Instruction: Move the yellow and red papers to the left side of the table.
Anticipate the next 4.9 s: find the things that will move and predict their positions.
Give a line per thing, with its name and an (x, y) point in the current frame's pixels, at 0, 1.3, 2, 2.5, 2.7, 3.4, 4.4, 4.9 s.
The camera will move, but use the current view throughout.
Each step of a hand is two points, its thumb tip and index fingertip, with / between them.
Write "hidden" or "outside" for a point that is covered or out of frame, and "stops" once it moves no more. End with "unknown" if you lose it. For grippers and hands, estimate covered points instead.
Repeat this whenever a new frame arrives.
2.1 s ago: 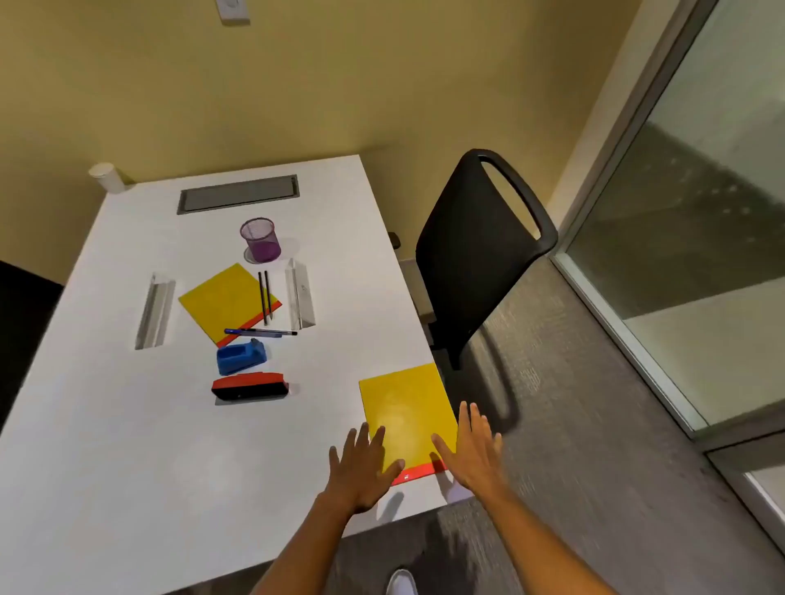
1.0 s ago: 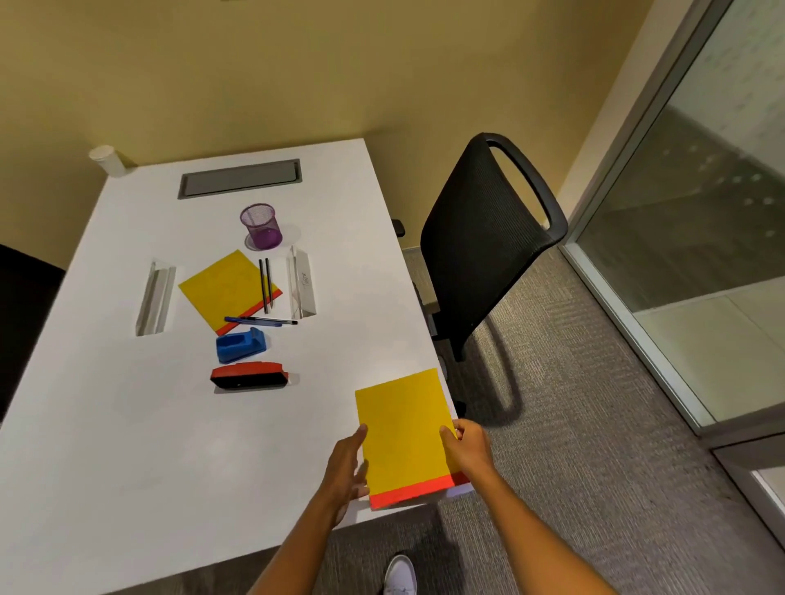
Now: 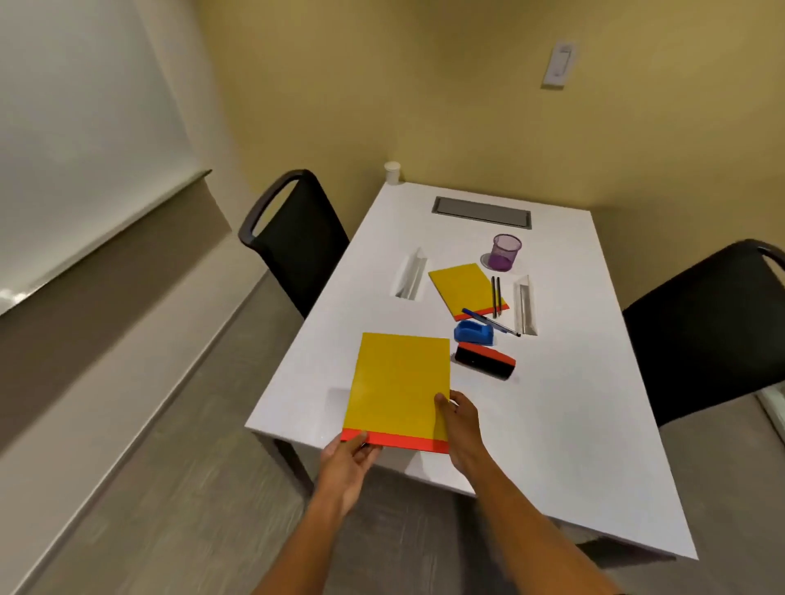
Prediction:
yellow notepad with red strip: (400, 390) (133, 302) (208, 209) (267, 167) (290, 149) (391, 168) (433, 223) (434, 233)
left hand: (367, 440)/(369, 429) (58, 291)/(67, 290) (146, 203)/(156, 201) (218, 150)/(224, 152) (245, 123)/(251, 124) (365, 116)/(364, 116) (435, 158)/(429, 171) (437, 142)/(433, 160)
right hand: (440, 393)/(440, 393) (155, 277)/(163, 279) (199, 203)/(208, 204) (252, 163)/(263, 166) (284, 140)/(296, 142) (372, 142)/(382, 144) (421, 202)/(426, 198) (423, 202)/(422, 205)

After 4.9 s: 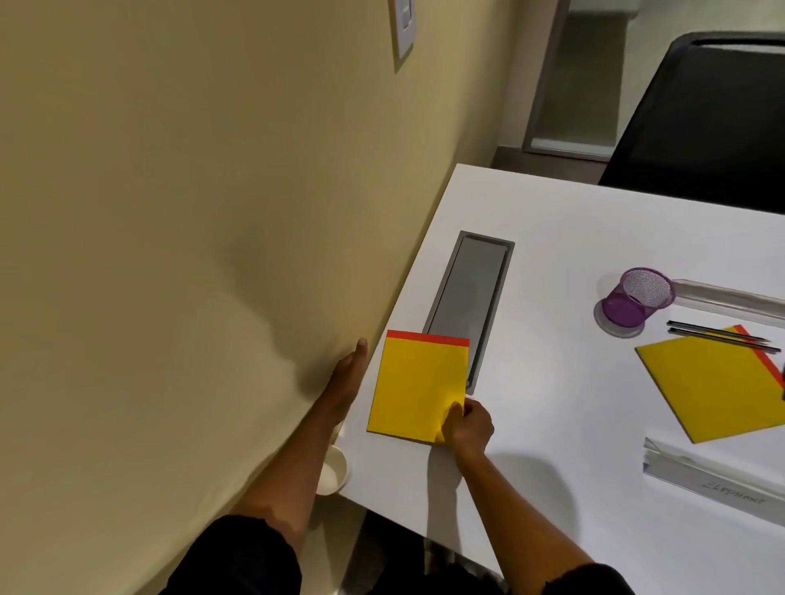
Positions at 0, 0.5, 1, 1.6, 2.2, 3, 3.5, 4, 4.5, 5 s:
yellow notepad with red strip: (420, 386) (402, 382) (404, 382) (407, 375) stops
left hand: (367, 338)/(383, 359) (356, 338)/(359, 342) (366, 353)/(367, 348) (445, 468)/(424, 405) outside outside outside outside outside (749, 400)/(690, 385)
right hand: (457, 405)/(453, 407) (432, 407)/(431, 414) (449, 398)/(462, 385) (520, 478)/(575, 436) outside outside outside outside outside outside

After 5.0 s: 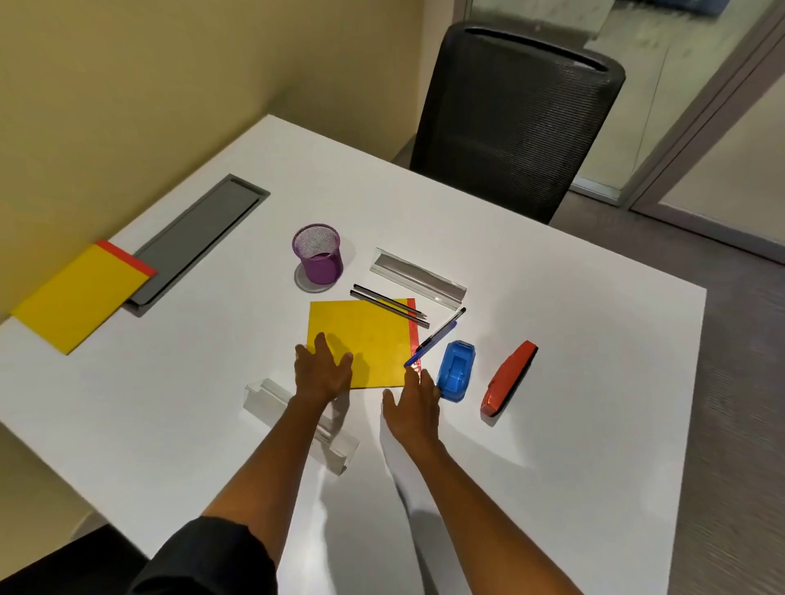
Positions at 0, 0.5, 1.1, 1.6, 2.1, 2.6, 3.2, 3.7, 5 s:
yellow notepad with red strip: (363, 343) (360, 345) (361, 340) (386, 353) (215, 393) outside outside outside (122, 316)
left hand: (349, 355)/(317, 336) (332, 345)/(306, 328) (307, 348)/(291, 327) (288, 408)/(266, 374) (38, 507)/outside outside outside outside unknown
right hand: (386, 388)/(409, 367) (400, 371)/(407, 365) (396, 361)/(402, 361) (433, 358)/(427, 359) (291, 415)/(303, 386) outside outside outside (107, 318)/(134, 304)

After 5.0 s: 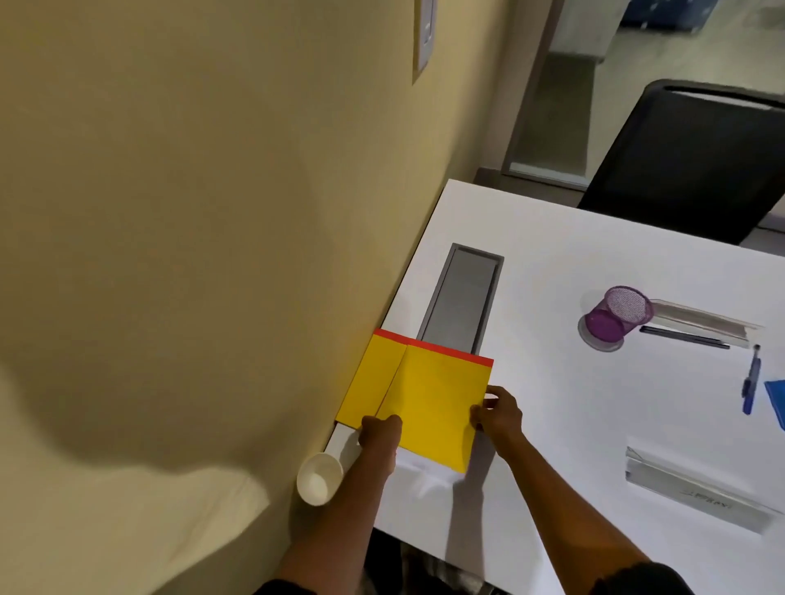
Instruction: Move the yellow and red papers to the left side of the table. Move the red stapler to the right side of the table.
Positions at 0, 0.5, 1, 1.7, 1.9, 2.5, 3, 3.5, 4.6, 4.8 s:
yellow notepad with red strip: (435, 404) (413, 393) (396, 390) (394, 388) stops
right hand: (474, 413)/(481, 393) (449, 405)/(451, 393) (430, 403)/(434, 396) (442, 392)/(461, 372) (471, 405)/(502, 374) (654, 594)/(745, 553) outside outside outside outside

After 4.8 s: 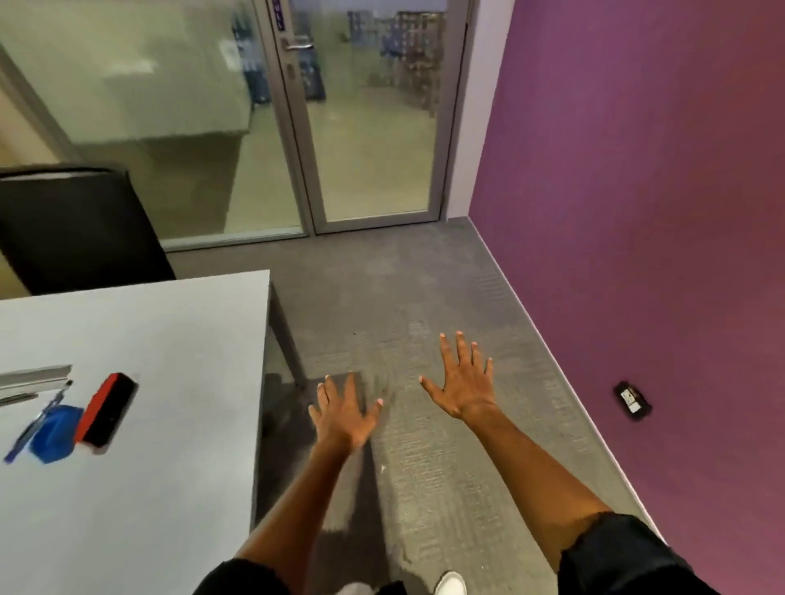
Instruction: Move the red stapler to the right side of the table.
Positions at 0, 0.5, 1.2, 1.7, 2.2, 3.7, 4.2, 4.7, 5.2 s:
red and black stapler: (106, 410) (106, 410) (106, 410) (104, 409) (130, 383) (238, 166) (177, 145) (68, 135) outside
left hand: (381, 399)/(349, 372) (259, 357)/(220, 352) (108, 404)/(63, 441) (96, 404)/(69, 441) (135, 391)/(115, 415) (238, 179)/(229, 177) (172, 158)/(163, 153) (60, 150)/(54, 147) outside
right hand: (422, 375)/(447, 334) (290, 328)/(299, 289) (131, 370)/(121, 343) (109, 383)/(102, 381) (139, 358)/(130, 362) (255, 168)/(241, 158) (193, 148)/(178, 136) (93, 143)/(74, 135) outside

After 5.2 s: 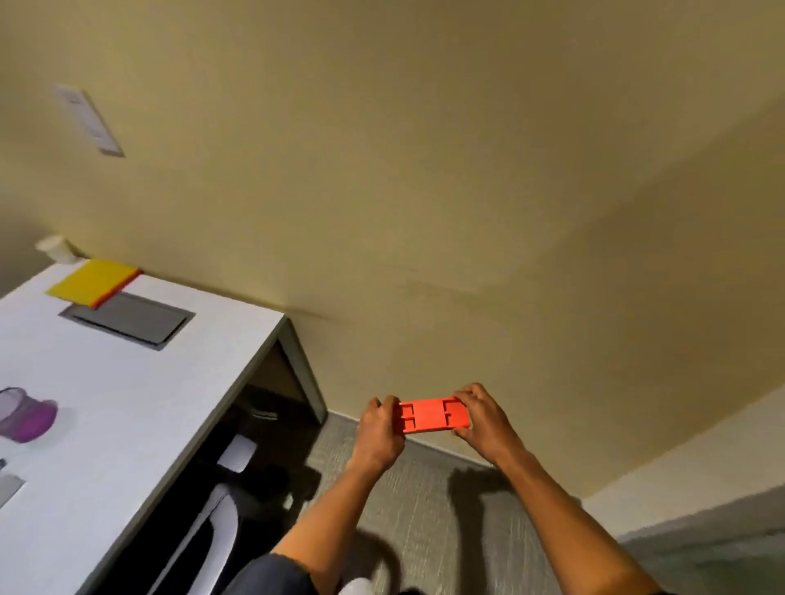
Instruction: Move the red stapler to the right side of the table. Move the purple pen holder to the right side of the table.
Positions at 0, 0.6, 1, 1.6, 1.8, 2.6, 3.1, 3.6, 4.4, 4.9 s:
red and black stapler: (432, 415) (290, 321) (220, 312) (177, 293) (176, 293) (174, 293) (151, 275) (151, 275) hidden hidden
purple mesh pen holder: (24, 415) (24, 415) (24, 415) (24, 415) (24, 415) (24, 415) (24, 415) (24, 415) (9, 420) (11, 411)
left hand: (396, 430)/(398, 406) (288, 351)/(278, 345) (224, 349)/(217, 345) (195, 330)/(184, 326) (193, 330)/(184, 325) (192, 335)/(167, 330) (128, 362)/(79, 378) (71, 407)/(12, 440) (26, 419)/outside (20, 399)/outside
right hand: (455, 435)/(453, 400) (324, 336)/(312, 320) (263, 322)/(244, 316) (230, 302)/(218, 304) (226, 301)/(215, 304) (222, 300)/(204, 295) (159, 312)/(143, 290) (91, 360)/(72, 335) (21, 401)/(4, 386) (14, 397)/outside

